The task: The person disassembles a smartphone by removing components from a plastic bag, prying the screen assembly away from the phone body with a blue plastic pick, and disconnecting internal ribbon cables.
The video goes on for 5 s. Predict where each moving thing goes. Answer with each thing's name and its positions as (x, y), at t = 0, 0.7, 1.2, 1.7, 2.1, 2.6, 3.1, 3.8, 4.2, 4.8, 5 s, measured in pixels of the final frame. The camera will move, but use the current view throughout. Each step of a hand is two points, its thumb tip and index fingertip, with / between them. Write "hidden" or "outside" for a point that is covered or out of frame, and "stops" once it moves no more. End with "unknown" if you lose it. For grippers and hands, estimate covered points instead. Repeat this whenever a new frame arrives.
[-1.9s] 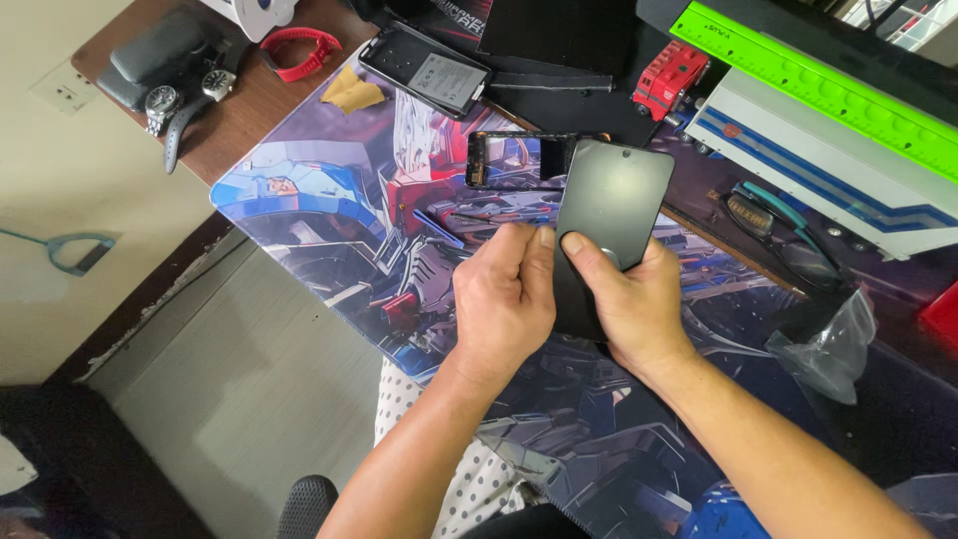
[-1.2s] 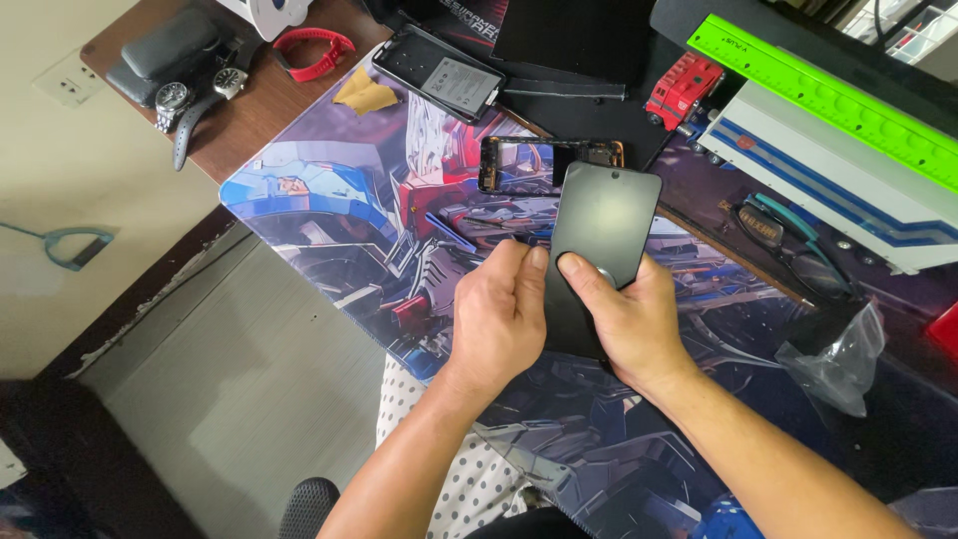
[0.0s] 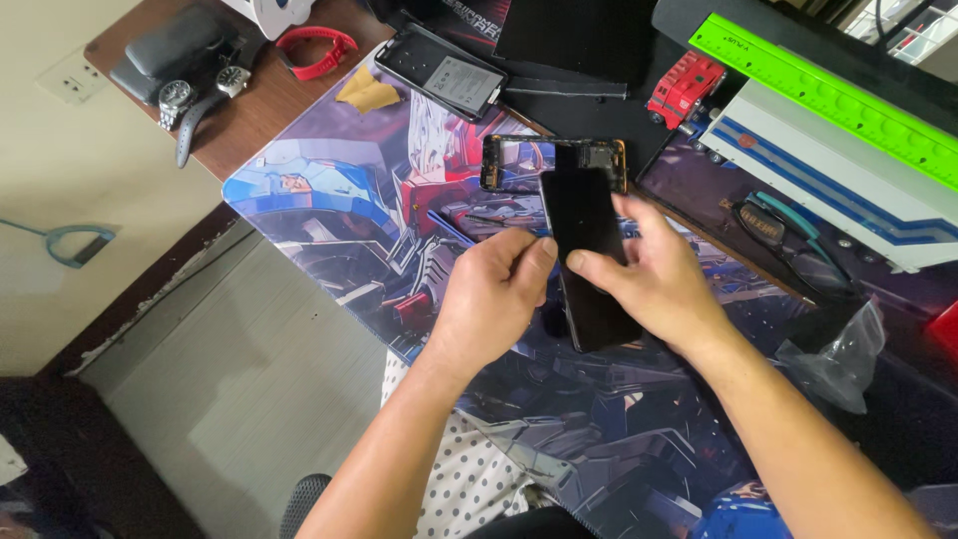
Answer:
smartphone body with circuit board: (591, 260) (555, 281) (556, 285) (561, 288) (563, 290) (567, 289) (553, 286) (556, 281) (562, 278) (561, 277) (541, 251)
black screen panel with white backing: (590, 256) (555, 272) (562, 273) (567, 276) (566, 276) (571, 274) (563, 270) (565, 268) (568, 266) (569, 258) (604, 220)
blue plastic pick: (543, 257) (531, 282) (541, 280) (544, 281) (544, 284) (548, 287) hidden hidden hidden hidden hidden
left hand: (546, 244)/(539, 270) (538, 287)/(530, 304) (548, 291)/(536, 292) (552, 291)/(541, 289) (553, 293)/(544, 288) (557, 291)/(546, 291) (495, 229)/(495, 247) (541, 254)/(539, 239) (545, 255)/(547, 238) (536, 256)/(540, 235) (518, 251)/(527, 227)
right hand: (577, 261)/(600, 211) (552, 344)/(564, 259) (574, 327)/(569, 252) (583, 319)/(571, 257) (584, 314)/(569, 255) (594, 312)/(575, 258) (576, 318)/(572, 260) (574, 316)/(578, 252) (580, 297)/(568, 252) (591, 277)/(575, 254) (638, 237)/(638, 248)

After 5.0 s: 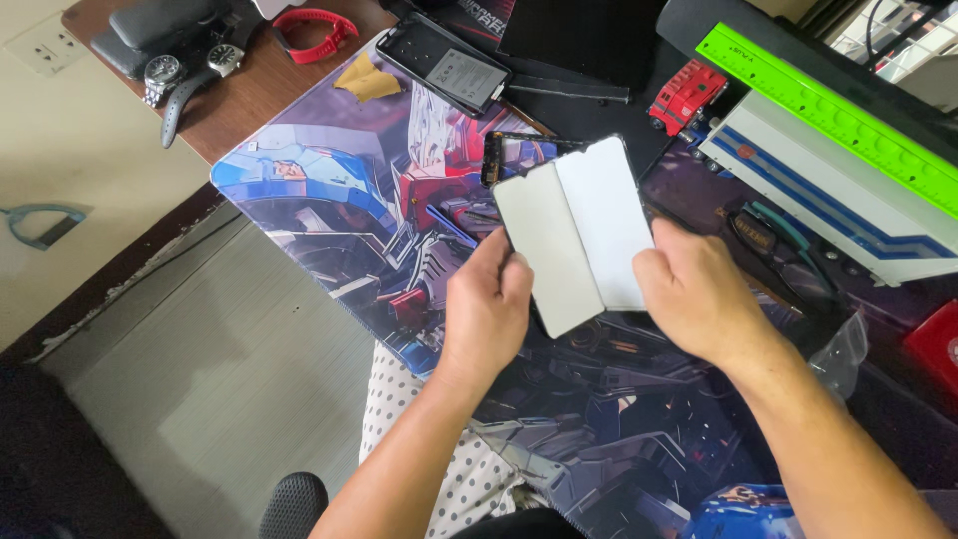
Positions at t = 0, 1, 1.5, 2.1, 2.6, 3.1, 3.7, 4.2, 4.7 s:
smartphone body with circuit board: (545, 252) (560, 243) (562, 237) (558, 255) (550, 278) (542, 292) (534, 281) (536, 304) (526, 293)
black screen panel with white backing: (611, 225) (679, 225) (695, 219) (665, 240) (701, 246) (694, 258) (658, 270) (717, 267) (687, 276)
thin white backlight sheet: (545, 252) (560, 243) (562, 237) (558, 255) (549, 278) (541, 292) (534, 281) (535, 305) (526, 294)
left hand: (525, 251)/(534, 227) (524, 246)/(529, 225) (517, 240)/(524, 217) (516, 248)/(525, 226) (511, 254)/(526, 238) (506, 262)/(522, 248) (498, 258)/(511, 243) (489, 268)/(495, 254) (490, 270)/(497, 257)
right hand: (644, 243)/(642, 254) (731, 230)/(684, 221) (717, 238)/(694, 216) (683, 265)/(666, 252) (735, 237)/(721, 243) (728, 248)/(717, 257) (686, 281)/(671, 272) (768, 259)/(755, 242) (709, 278)/(710, 262)

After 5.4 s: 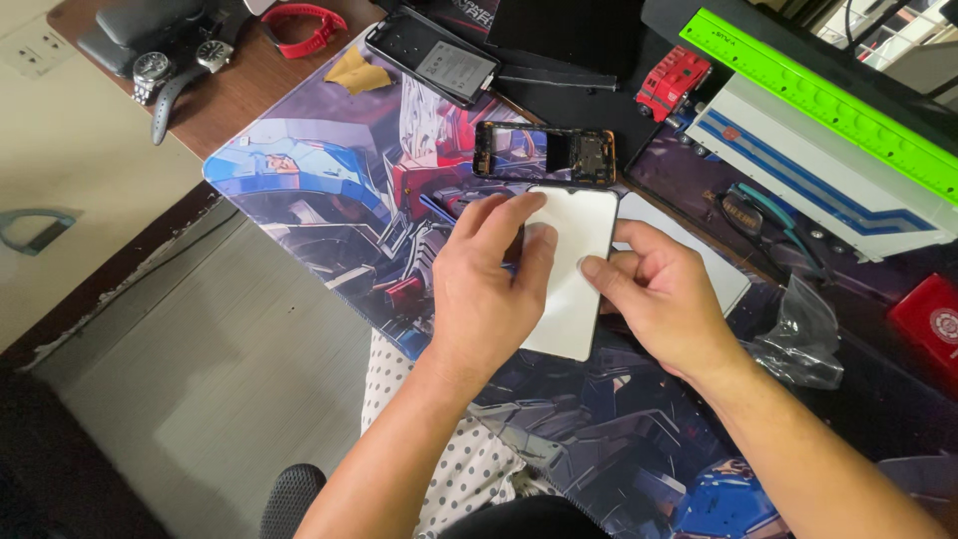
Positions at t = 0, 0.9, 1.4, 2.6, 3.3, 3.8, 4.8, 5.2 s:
smartphone body with circuit board: (566, 273) (564, 265) (561, 264) (578, 252) (603, 247) (673, 208) (672, 193) (628, 180)
thin white backlight sheet: (566, 273) (562, 267) (551, 282) (568, 277) (572, 281) (527, 222) (605, 278) (605, 278)
left hand: (545, 233)/(531, 191) (575, 246)/(532, 181) (574, 245)/(521, 203) (550, 240)/(524, 208) (555, 263)/(534, 231) (509, 201)/(490, 178) (582, 225)/(580, 211) (553, 225)/(575, 216)
right hand: (588, 263)/(577, 238) (589, 261)/(572, 226) (585, 263)/(568, 233) (600, 251)/(588, 222) (605, 246)/(617, 211) (726, 175)/(723, 169) (759, 169)/(722, 170) (667, 220)/(637, 198)

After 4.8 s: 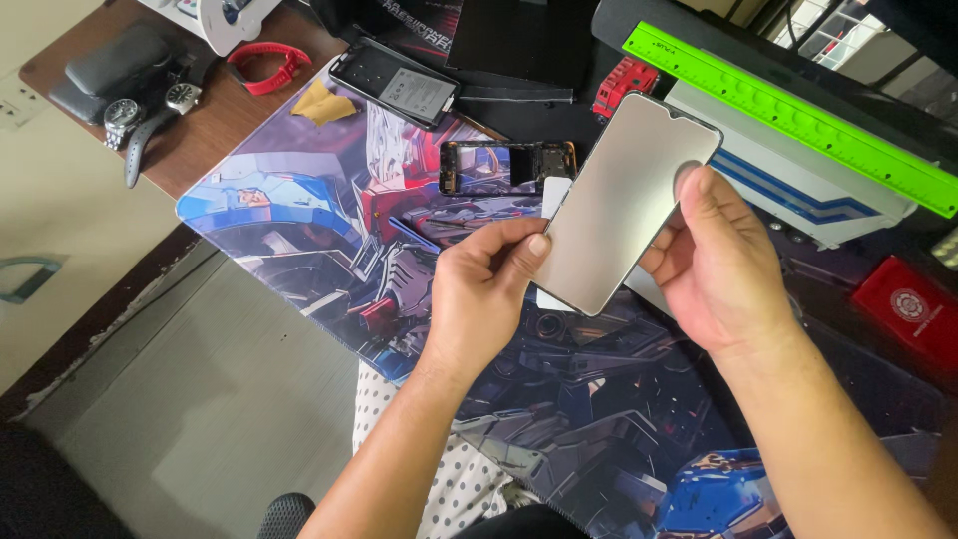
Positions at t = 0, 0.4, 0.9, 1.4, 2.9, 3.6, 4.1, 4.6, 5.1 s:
smartphone body with circuit board: (624, 205) (583, 195) (559, 191) (565, 187) (616, 192) (607, 177) (589, 169) (590, 177) (588, 179)
left hand: (544, 240)/(543, 227) (517, 241)/(538, 231) (538, 272)/(555, 254) (511, 261)/(495, 238) (408, 257)/(409, 245) (453, 228)/(461, 217) (498, 244)/(490, 240) (500, 254)/(499, 240) (504, 264)/(498, 238)
right hand: (700, 178)/(668, 181) (620, 231)/(593, 212) (540, 260)/(566, 180) (544, 243)/(553, 208) (599, 235)/(594, 215) (598, 220)/(589, 197) (587, 211)/(576, 190) (589, 221)/(579, 188) (584, 232)/(573, 204)

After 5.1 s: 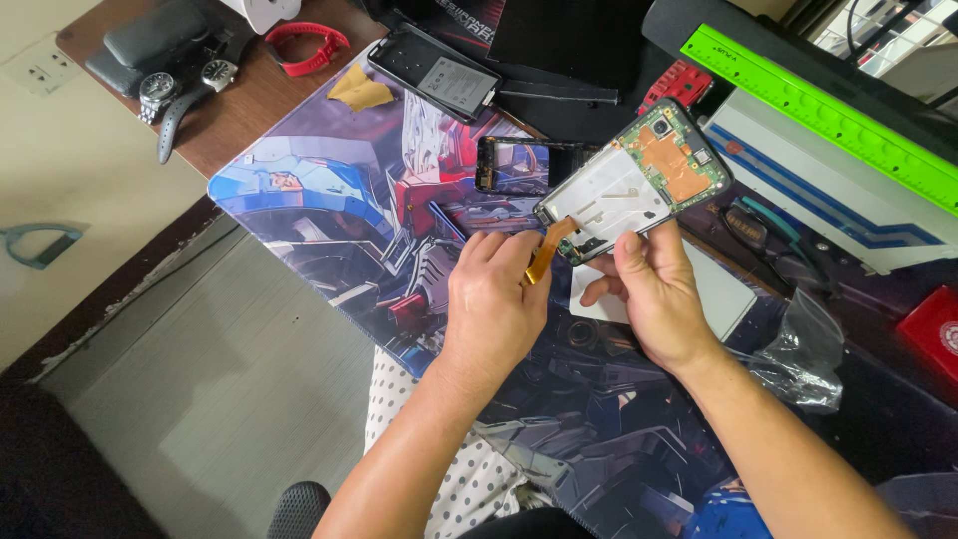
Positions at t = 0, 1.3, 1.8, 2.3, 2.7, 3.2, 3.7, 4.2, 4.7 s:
smartphone body with circuit board: (635, 183) (581, 302) (573, 306) stops
left hand: (541, 267)/(538, 240) (557, 258)/(559, 238) (551, 257)/(557, 239) (551, 258)/(557, 242) stops
right hand: (627, 239)/(615, 208) (617, 262)/(600, 189) (595, 274)/(584, 199) (589, 275)/(583, 199) (583, 277)/(579, 203) (579, 277)/(577, 204) (579, 279)/(576, 206) (589, 279)/(580, 204) (578, 281)/(572, 205)

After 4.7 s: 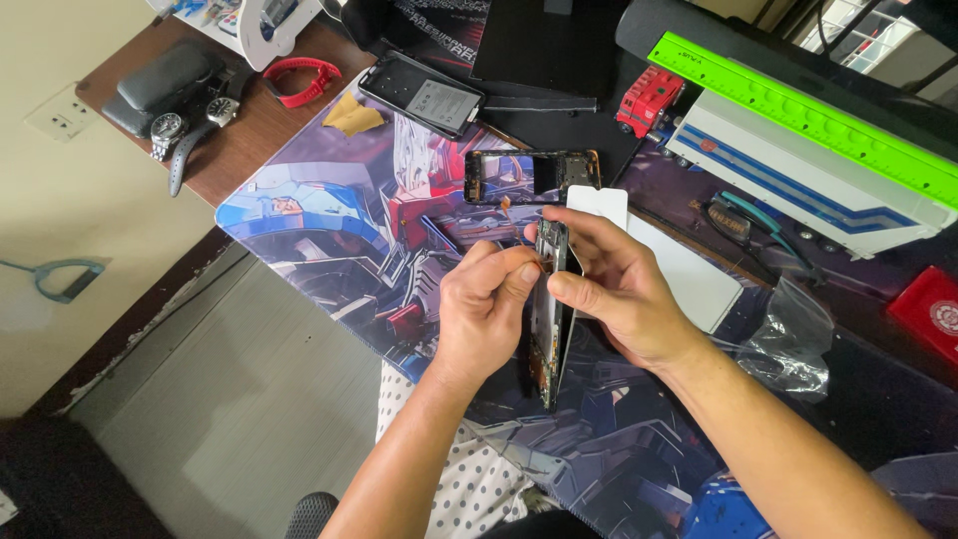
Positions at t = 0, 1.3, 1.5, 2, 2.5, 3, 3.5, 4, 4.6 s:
smartphone body with circuit board: (549, 311) (532, 266) (527, 265) (513, 249) (493, 228) (504, 273) (513, 273) (511, 281) (509, 282)
left hand: (535, 266)/(537, 257) (530, 279)/(524, 268) (523, 273)/(519, 255) (505, 263)/(503, 250) (525, 295)/(463, 182) (541, 307)/(482, 215) (540, 323)/(495, 226) (555, 318)/(503, 227) (552, 319)/(503, 226)
right hand: (554, 285)/(546, 217) (527, 250)/(541, 175) (524, 242)/(535, 173) (545, 213)/(549, 165) (519, 240)/(517, 226) (528, 251)/(537, 245) (539, 244)/(545, 244) (506, 258)/(502, 235) (498, 245)/(504, 237)

